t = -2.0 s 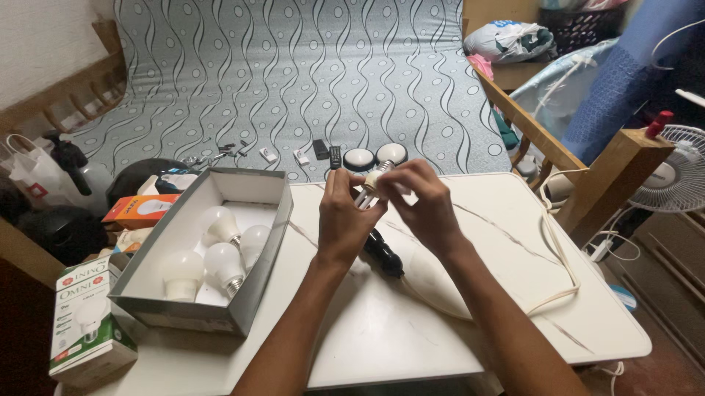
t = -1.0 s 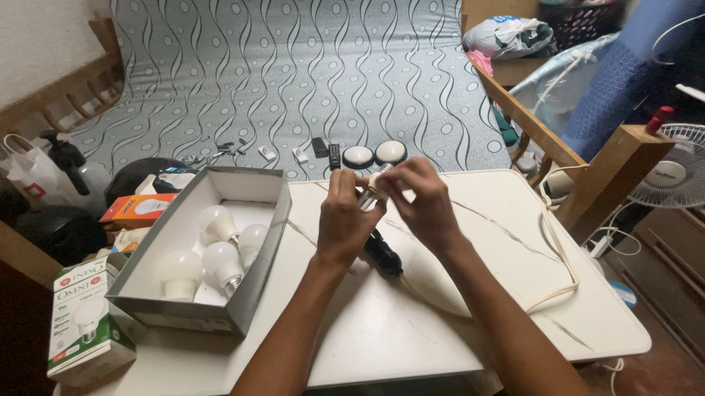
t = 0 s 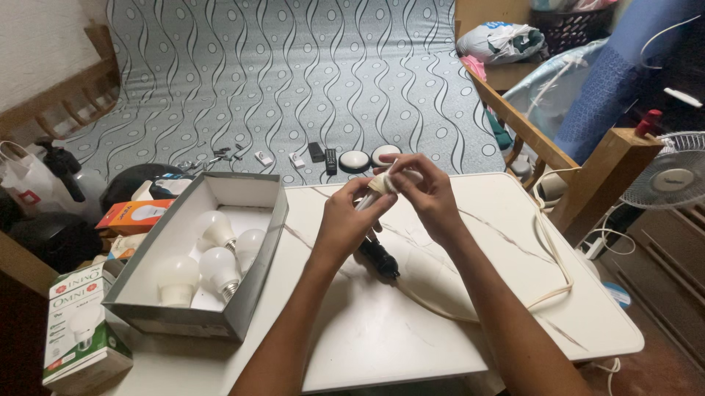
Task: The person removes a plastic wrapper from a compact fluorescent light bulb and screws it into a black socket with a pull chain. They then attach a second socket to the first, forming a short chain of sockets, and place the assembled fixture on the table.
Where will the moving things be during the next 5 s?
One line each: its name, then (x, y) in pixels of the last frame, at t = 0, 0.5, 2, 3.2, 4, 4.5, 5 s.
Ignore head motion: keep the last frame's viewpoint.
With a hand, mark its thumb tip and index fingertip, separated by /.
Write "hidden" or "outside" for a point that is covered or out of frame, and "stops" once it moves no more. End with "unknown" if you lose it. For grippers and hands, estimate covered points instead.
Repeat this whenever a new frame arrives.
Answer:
compact fluorescent light bulb: (374, 190) (378, 196) (365, 185) (363, 185) (357, 178) (348, 176) (352, 177)
small white wipe: (403, 177) (401, 181) (399, 174) (405, 180) (391, 188) (380, 180) (398, 188)
left hand: (394, 198)/(382, 185) (397, 206)/(384, 183) (383, 194)/(365, 176) (381, 194)/(360, 169) (375, 188)/(360, 170) (368, 186)/(349, 165) (371, 186)/(355, 169)
right hand: (394, 178)/(392, 174) (388, 180)/(387, 179) (399, 177)/(398, 168) (399, 176)/(393, 174) (399, 180)/(400, 176) (397, 176)/(390, 170) (418, 174)/(402, 173)

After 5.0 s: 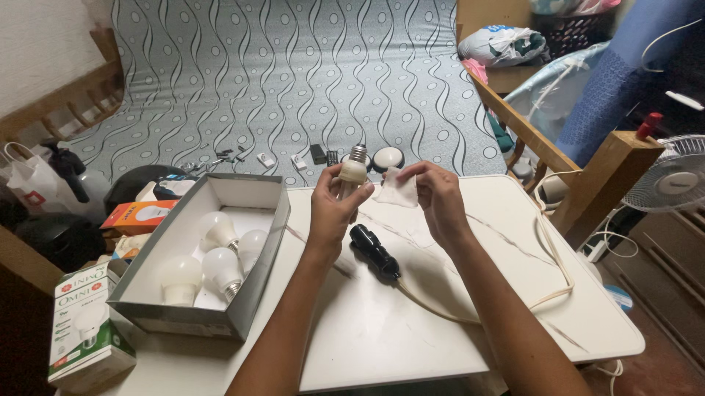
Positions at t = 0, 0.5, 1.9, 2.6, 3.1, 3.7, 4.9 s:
compact fluorescent light bulb: (351, 177) (357, 177) (399, 204) (400, 207) (397, 205) (394, 199) (399, 206)
small white wipe: (398, 188) (395, 181) (420, 178) (423, 177) (427, 175) (427, 177) (418, 181)
left hand: (371, 186)/(355, 169) (367, 181)/(362, 171) (396, 196)/(402, 200) (392, 188)/(403, 220) (379, 185)/(401, 214) (406, 209)/(387, 194) (404, 214)/(397, 205)
right hand: (417, 175)/(401, 174) (405, 175)/(406, 163) (407, 167)/(386, 152) (414, 172)/(391, 147) (414, 165)/(392, 146) (414, 166)/(390, 150) (435, 156)/(400, 153)

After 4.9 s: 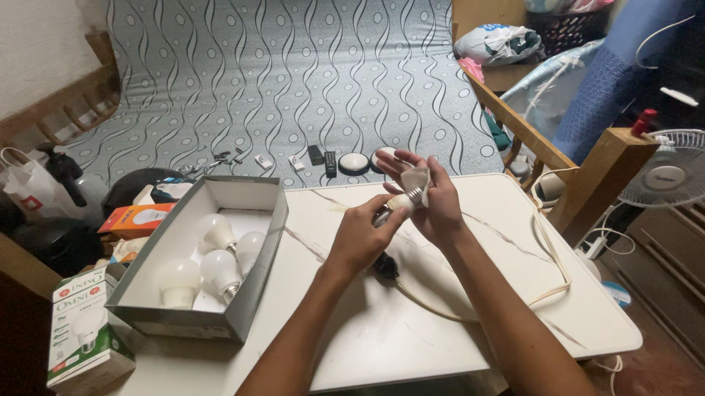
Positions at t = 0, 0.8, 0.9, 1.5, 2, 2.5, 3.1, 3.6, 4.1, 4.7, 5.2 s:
compact fluorescent light bulb: (397, 207) (382, 198) (380, 196) (384, 198) (392, 205) (393, 217) (391, 212) (393, 223) (385, 207) (381, 197) (397, 214)
small white wipe: (415, 181) (410, 193) (409, 185) (404, 182) (409, 183) (410, 181) (406, 182) (403, 183) (407, 200) (413, 199) (404, 186)
left hand: (402, 214)/(395, 205) (397, 207)/(386, 188) (394, 204)/(384, 187) (390, 199)/(392, 201) (405, 219)/(390, 193) (388, 203)/(402, 222) (402, 227)/(389, 204) (386, 202)/(405, 226) (401, 215)/(383, 199) (394, 199)/(384, 198) (405, 214)/(401, 213)
right hand: (432, 156)/(397, 153) (419, 166)/(407, 178) (420, 165)/(403, 172) (407, 172)/(398, 172) (409, 172)/(405, 174) (406, 174)/(403, 175) (397, 182)/(397, 191) (401, 182)/(393, 181) (405, 170)/(396, 176) (421, 165)/(405, 175) (422, 172)/(411, 167)

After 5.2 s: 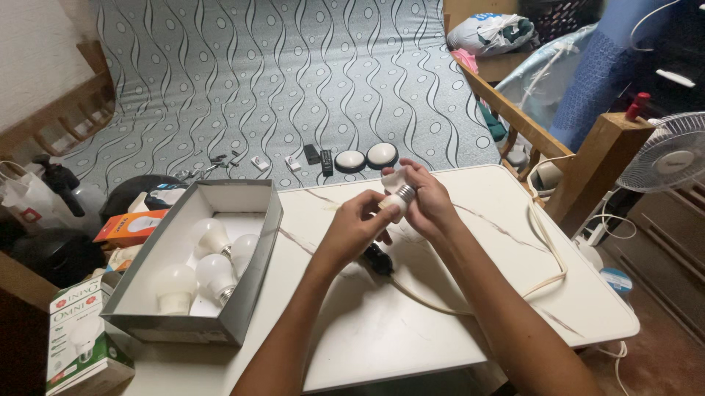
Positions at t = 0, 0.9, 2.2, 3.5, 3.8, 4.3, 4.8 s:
compact fluorescent light bulb: (389, 210) (370, 194) (374, 204) (381, 208) (384, 214) (380, 213) (375, 212)
left hand: (396, 209)/(393, 209) (376, 191)/(375, 191) (373, 197)/(374, 184) (394, 215)/(371, 202) (373, 191)/(390, 202) (394, 224)/(372, 204) (381, 197)/(374, 199)
right hand: (413, 167)/(403, 162) (391, 168)/(387, 167) (397, 207)/(381, 184) (380, 178)/(393, 195) (385, 174)/(393, 191) (380, 182)/(396, 200) (382, 171)/(394, 194)

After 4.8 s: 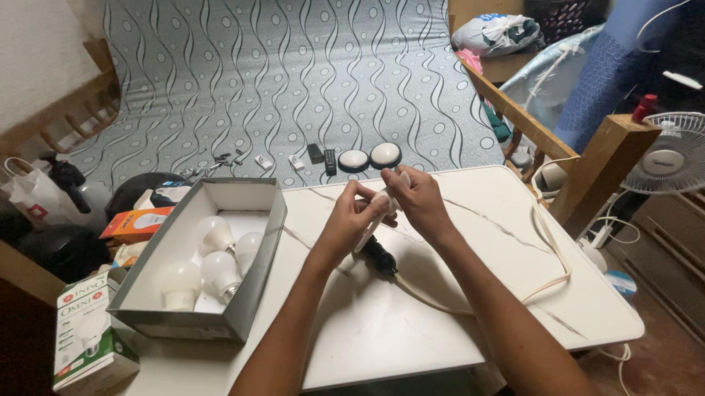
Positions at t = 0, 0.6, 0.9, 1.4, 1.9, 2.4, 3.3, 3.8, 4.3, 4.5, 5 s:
compact fluorescent light bulb: (379, 211) (368, 194) (365, 189) (356, 186) (355, 184) (372, 196) (381, 200) (376, 194) (368, 185) stops
small white wipe: (403, 179) (384, 177) (379, 172) (382, 171) (383, 168) (389, 165) (412, 183) (401, 173) (390, 160) stops
left hand: (384, 197)/(377, 198) (366, 184)/(361, 188) (371, 186)/(356, 183) (347, 175)/(351, 182) (345, 172)/(350, 179) (363, 181)/(371, 191) (396, 211)/(378, 191) (386, 195)/(377, 190) (379, 189)/(369, 177) (378, 190)/(369, 178) (374, 186)/(365, 176)
right hand: (386, 171)/(397, 194) (400, 166)/(390, 163) (393, 172)/(383, 167) (397, 175)/(386, 167) (400, 173)/(386, 164) (393, 181)/(379, 176) (389, 173)/(387, 197) (393, 174)/(394, 181) (403, 163)/(388, 171) (409, 163)/(387, 165) (401, 168)/(382, 169)

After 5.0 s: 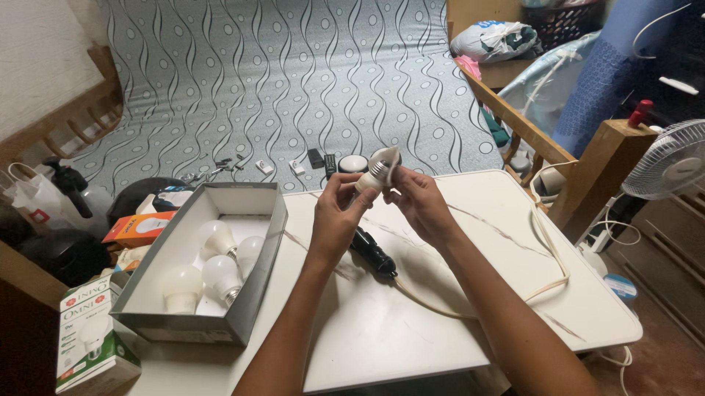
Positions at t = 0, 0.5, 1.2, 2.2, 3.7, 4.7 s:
compact fluorescent light bulb: (365, 189) (360, 188) (368, 192) (374, 205) (388, 218) (381, 206)
small white wipe: (388, 163) (384, 169) (381, 169) (396, 180) (412, 185) (406, 177)
left hand: (374, 190)/(365, 180) (370, 188)/(359, 180) (380, 197)/(362, 186) (374, 200)/(373, 200) (383, 208)/(388, 216) (372, 192)/(380, 202)
right hand: (400, 172)/(382, 173) (397, 176)/(376, 172) (387, 183)/(371, 181) (392, 199)/(383, 186) (394, 176)/(393, 165) (412, 162)/(405, 155)

